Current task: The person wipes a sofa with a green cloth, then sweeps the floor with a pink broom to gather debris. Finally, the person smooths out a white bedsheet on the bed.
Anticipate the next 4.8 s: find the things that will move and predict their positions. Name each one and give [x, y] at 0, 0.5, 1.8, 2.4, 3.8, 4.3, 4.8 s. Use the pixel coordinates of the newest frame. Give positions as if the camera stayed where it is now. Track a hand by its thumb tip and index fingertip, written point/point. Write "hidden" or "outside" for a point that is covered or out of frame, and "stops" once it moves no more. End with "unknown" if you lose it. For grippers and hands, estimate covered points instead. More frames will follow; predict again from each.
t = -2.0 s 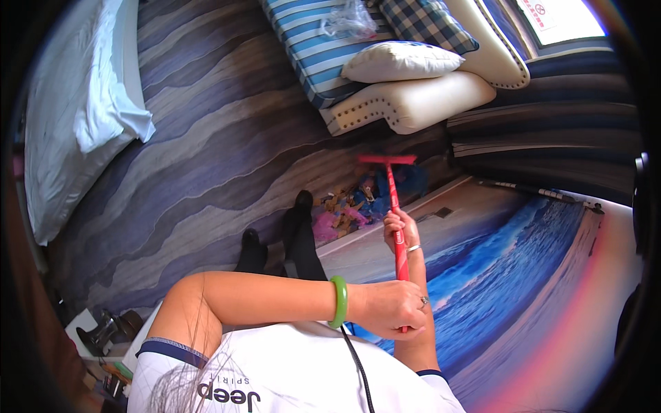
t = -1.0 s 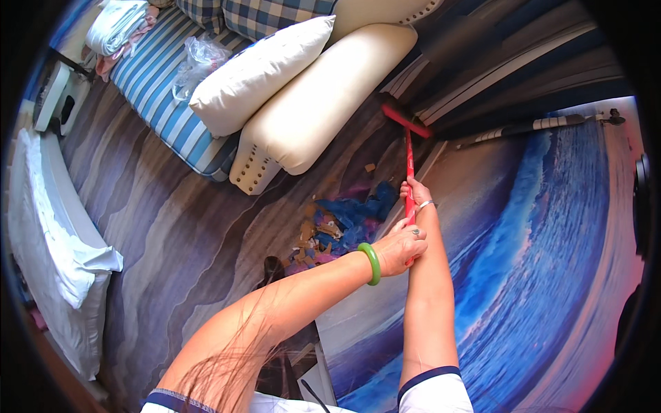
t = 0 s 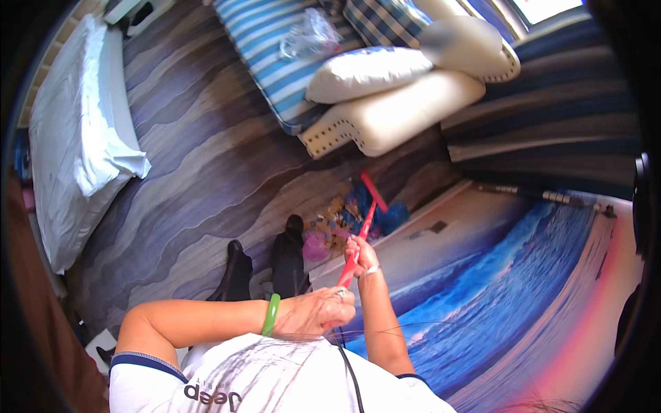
pink broom: [365, 229] [192, 331] [172, 374] [200, 385] hidden hidden hidden
left hand: [334, 320]/[333, 321] [325, 337]/[322, 342] [206, 309]/[208, 308] [198, 306]/[201, 304] [177, 280]/[179, 280] [135, 203]/[140, 211] [123, 176]/[124, 181]
right hand: [354, 232]/[356, 236] [327, 247]/[330, 255] [301, 219]/[301, 219] [303, 218]/[303, 216] [223, 169]/[221, 165] [270, 151]/[275, 148] [212, 71]/[213, 75]

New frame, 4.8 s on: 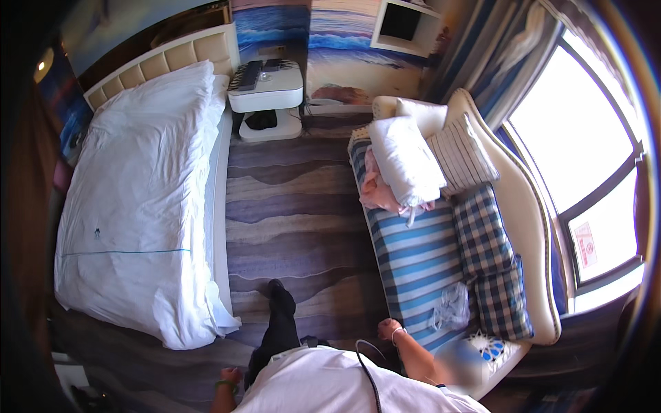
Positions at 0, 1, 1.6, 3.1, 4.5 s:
white quilted pad: [406, 160] [402, 157] [403, 105] [146, 202] [135, 189]
left hand: [240, 368]/[241, 373] [190, 302]/[187, 305] [297, 128]/[297, 130] [195, 253]/[196, 260] [131, 207]/[125, 220]
right hand: [380, 327]/[379, 331] [417, 202]/[422, 223] [432, 119]/[437, 127] [188, 155]/[183, 150] [159, 170]/[158, 162]

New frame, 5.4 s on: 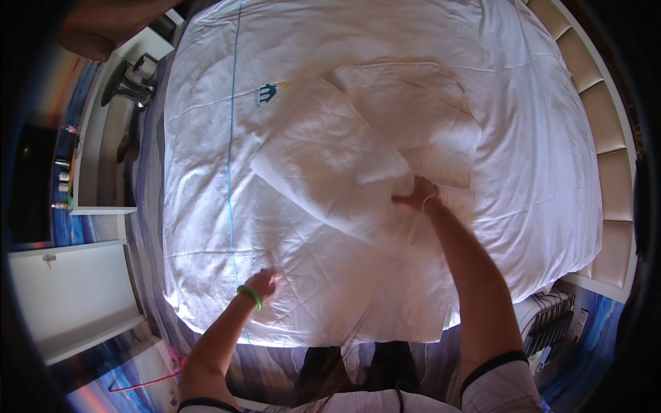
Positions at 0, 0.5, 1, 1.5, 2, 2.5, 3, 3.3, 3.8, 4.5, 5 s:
white quilted pad: [356, 201] [359, 180] [364, 174] [368, 139] [359, 183] [359, 177] [358, 173] [356, 166] [358, 142] [356, 165] [360, 213]
left hand: [275, 285]/[273, 274] [273, 269]/[250, 250] [290, 211]/[289, 201] [174, 210]/[176, 192] [328, 277]/[324, 257] [315, 196]/[307, 177] [289, 158]/[277, 142] [338, 207]/[336, 182] [340, 130]/[342, 111] [314, 131]/[310, 115] [338, 281]/[335, 259]
right hand: [397, 196]/[413, 175] [451, 64]/[477, 37] [440, 222]/[437, 211] [531, 204]/[524, 190] [373, 286]/[376, 263] [424, 193]/[432, 176] [433, 152]/[439, 135] [376, 189]/[369, 179] [366, 137]/[356, 123] [379, 163]/[385, 144] [406, 270]/[413, 250]

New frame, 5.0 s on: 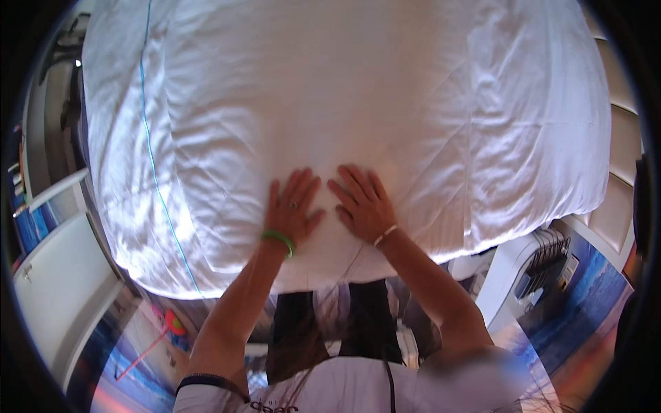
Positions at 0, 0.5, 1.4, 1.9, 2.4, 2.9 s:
white quilted pad: [320, 103] [314, 105] hidden [312, 130] [305, 72] [308, 42]
left hand: [296, 201]/[288, 170] [300, 238]/[295, 212] unknown
right hand: [390, 181]/[399, 154] [339, 239]/[334, 216] unknown

